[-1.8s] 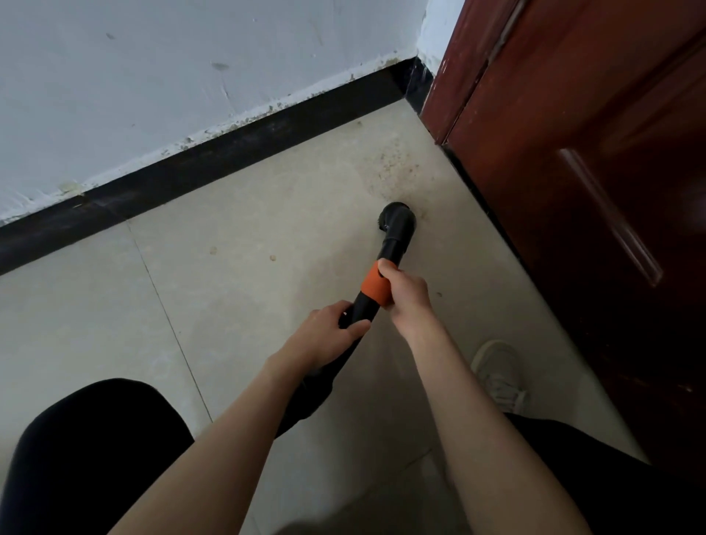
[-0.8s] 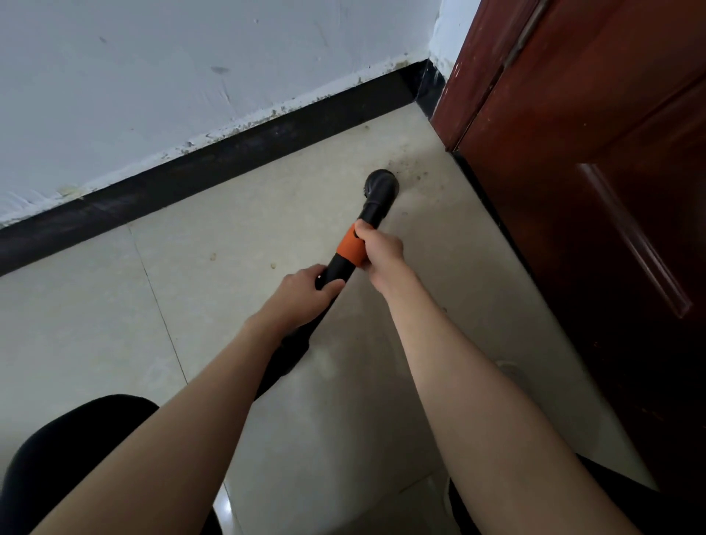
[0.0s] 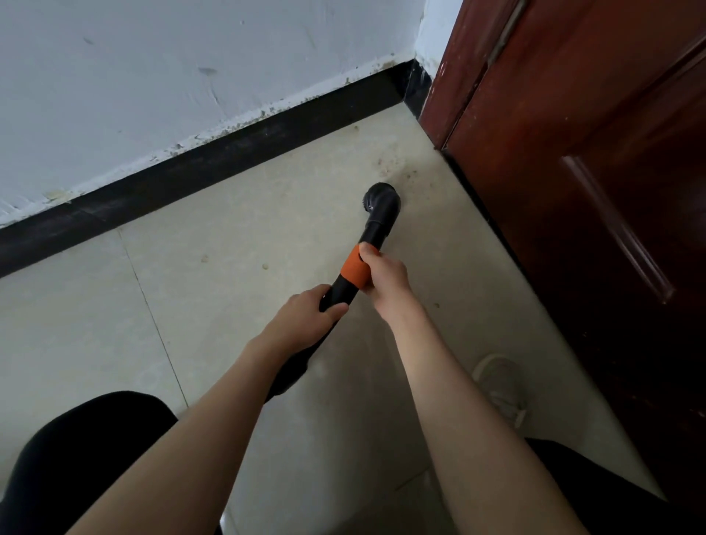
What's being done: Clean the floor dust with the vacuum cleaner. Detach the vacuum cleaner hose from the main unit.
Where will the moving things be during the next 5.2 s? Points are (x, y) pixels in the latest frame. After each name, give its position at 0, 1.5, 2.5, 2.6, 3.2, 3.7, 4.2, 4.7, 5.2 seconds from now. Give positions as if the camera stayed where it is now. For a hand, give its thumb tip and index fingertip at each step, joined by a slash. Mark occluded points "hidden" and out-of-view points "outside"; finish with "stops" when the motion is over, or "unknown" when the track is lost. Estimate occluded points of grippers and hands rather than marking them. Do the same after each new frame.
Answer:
black vacuum hose with orange-collared nozzle: (339, 296) (342, 246) (356, 233) (353, 224) (369, 190) (377, 237) (343, 362) (313, 439) (232, 449)
left hand: (344, 302)/(339, 295) (346, 250)/(341, 250) (360, 238)/(355, 242) (357, 227)/(353, 230) (372, 194)/(364, 196) (380, 242)/(374, 242) (341, 377)/(337, 364) (307, 458)/(298, 446) (218, 477)/(204, 461)
right hand: (358, 247)/(357, 253) (362, 201)/(360, 211) (379, 197)/(379, 203) (376, 185)/(378, 193) (390, 153)/(397, 170) (403, 200)/(407, 214) (374, 322)/(374, 328) (340, 388)/(345, 394) (277, 368)/(275, 386)

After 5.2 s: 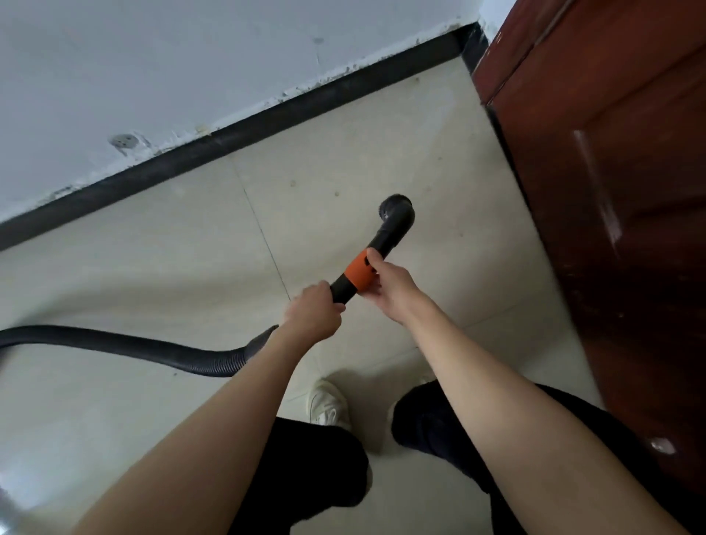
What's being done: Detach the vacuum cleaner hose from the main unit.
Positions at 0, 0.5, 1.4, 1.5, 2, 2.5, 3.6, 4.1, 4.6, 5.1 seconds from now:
right hand: (364, 253)/(359, 265) outside/(52, 254) unknown

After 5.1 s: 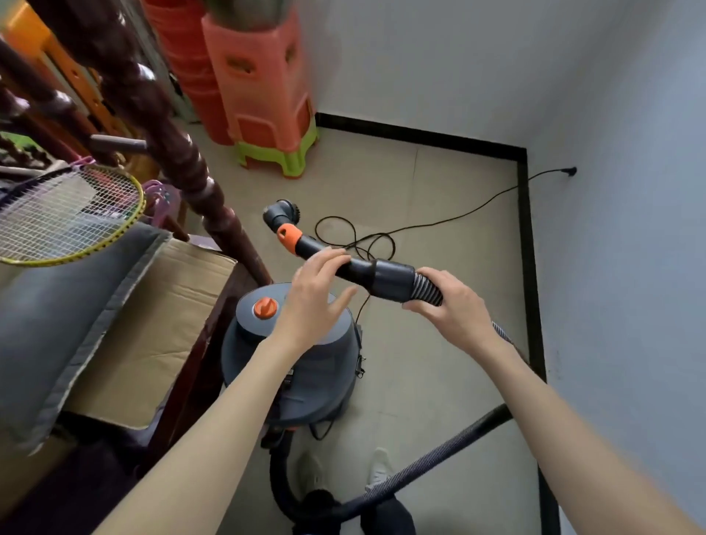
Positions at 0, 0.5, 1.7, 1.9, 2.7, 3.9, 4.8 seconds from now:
black vacuum hose with orange-collared nozzle: (388, 280) (378, 283) (378, 307) (396, 323) outside (278, 440) (283, 432)
left hand: (352, 290)/(346, 257) (315, 320)/(305, 319) (362, 328)/(364, 281) (392, 339)/(390, 298) outside (261, 455)/(250, 431) (273, 434)/(258, 416)
right hand: (402, 299)/(413, 271) (381, 300)/(393, 290) (386, 324)/(396, 302) (410, 340)/(414, 307) (377, 529)/(383, 473) (286, 449)/(306, 429) (292, 438)/(311, 426)

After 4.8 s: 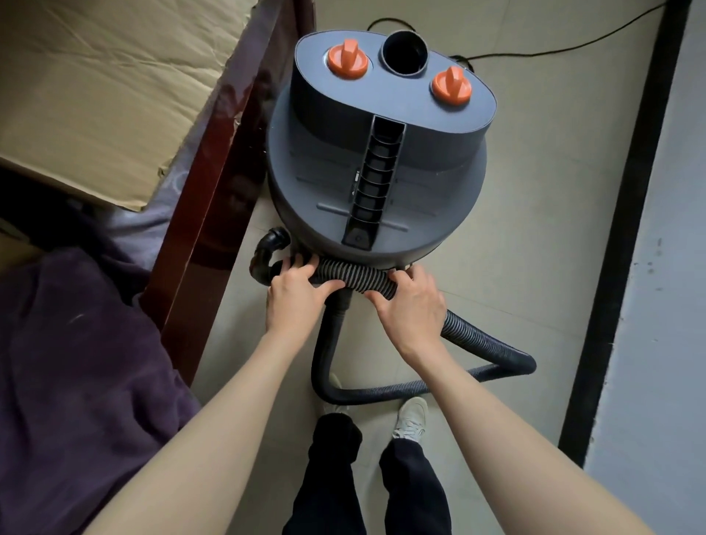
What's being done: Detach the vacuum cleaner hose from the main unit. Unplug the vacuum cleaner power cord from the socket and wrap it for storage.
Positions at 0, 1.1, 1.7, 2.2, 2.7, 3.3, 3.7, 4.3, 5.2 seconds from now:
black vacuum hose with orange-collared nozzle: (353, 277) (358, 303) (358, 303) (358, 303) (358, 303) hidden hidden hidden hidden
black power cord with plug: (474, 57) (474, 57) (474, 57) (474, 57) (474, 57) (474, 57) (474, 57) (474, 57) (567, 82)
left hand: (341, 277)/(315, 252) (397, 219)/(364, 160) (377, 275)/(342, 210) outside unknown
right hand: (369, 287)/(392, 275) (411, 237)/(425, 196) (429, 302)/(434, 255) outside unknown

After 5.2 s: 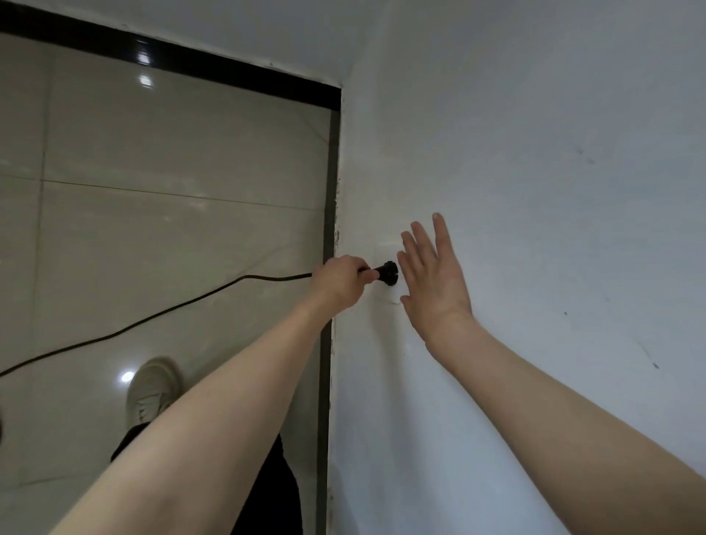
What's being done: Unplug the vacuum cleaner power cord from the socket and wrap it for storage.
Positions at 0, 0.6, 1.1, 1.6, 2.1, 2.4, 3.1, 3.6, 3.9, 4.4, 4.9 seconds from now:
black power cord with plug: (237, 280) outside hidden hidden hidden hidden hidden hidden hidden hidden hidden
left hand: (374, 265)/(365, 276) (151, 238)/(170, 245) unknown
right hand: (401, 298)/(392, 244) (330, 310)/(332, 259) outside unknown

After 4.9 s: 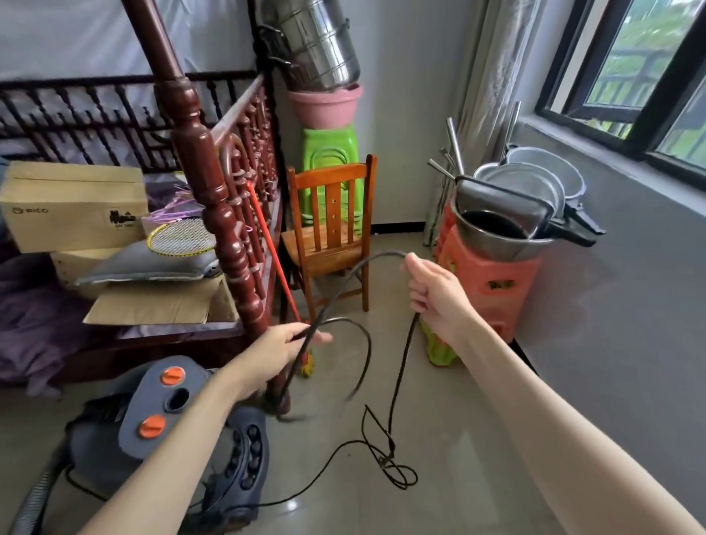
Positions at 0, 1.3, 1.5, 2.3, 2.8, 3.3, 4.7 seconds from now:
black power cord with plug: (320, 320) (293, 278) (340, 303) (320, 322) (274, 304) (293, 297) (329, 302)
left hand: (311, 335)/(326, 339) (290, 219)/(305, 235) (341, 285)/(358, 294) (317, 270)/(306, 307) (271, 254)/(259, 278) (288, 234)/(264, 264) (327, 283)/(343, 291)
right hand: (406, 259)/(401, 273) (386, 343)/(387, 361) (362, 302)/(366, 316) (388, 346)/(403, 351) (386, 313)/(409, 335) (405, 309)/(409, 312) (350, 242)/(364, 264)

